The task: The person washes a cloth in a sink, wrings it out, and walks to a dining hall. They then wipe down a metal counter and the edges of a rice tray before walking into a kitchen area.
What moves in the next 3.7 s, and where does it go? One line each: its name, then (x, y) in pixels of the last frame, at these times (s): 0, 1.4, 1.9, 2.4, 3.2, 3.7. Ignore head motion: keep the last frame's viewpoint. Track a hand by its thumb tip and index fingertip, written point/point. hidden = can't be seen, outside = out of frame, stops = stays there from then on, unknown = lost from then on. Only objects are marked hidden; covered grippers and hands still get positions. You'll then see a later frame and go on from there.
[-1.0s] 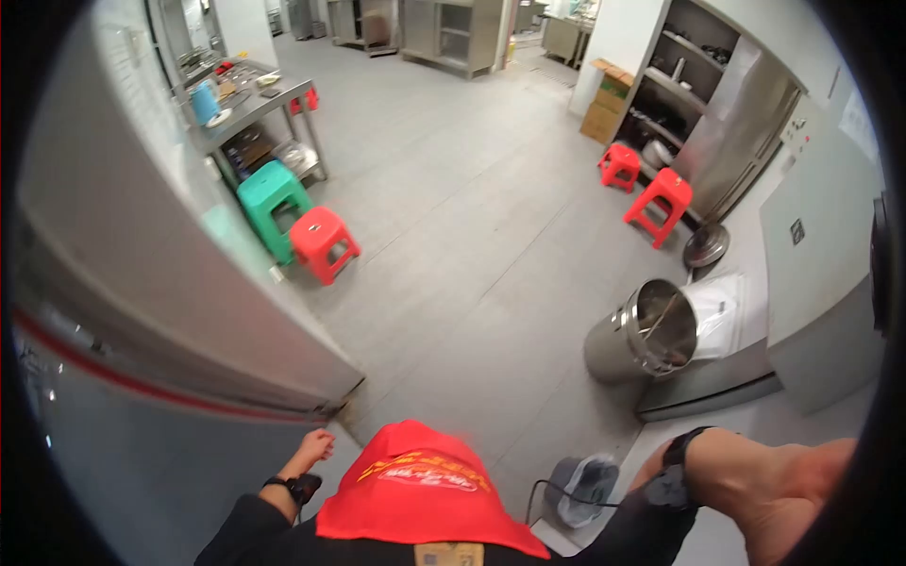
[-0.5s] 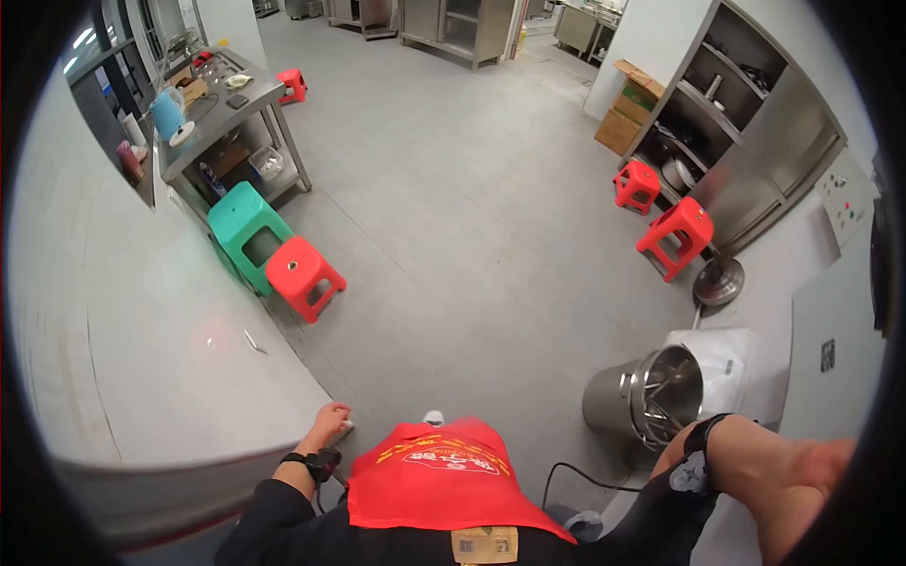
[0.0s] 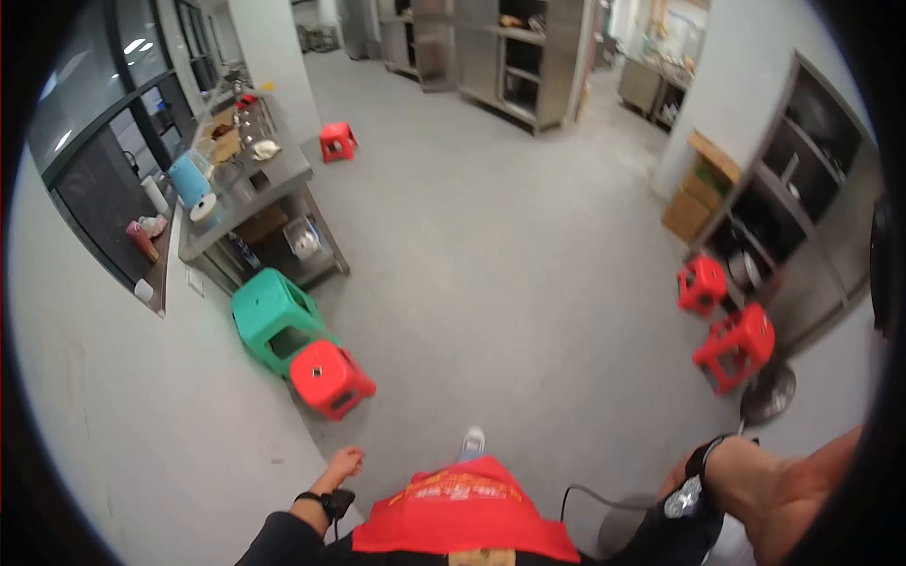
left hand: (361, 455)/(364, 455) (375, 196)/(378, 201) (353, 184)/(356, 188) (339, 153)/(341, 157) (342, 112)/(343, 116) (354, 85)/(354, 88)

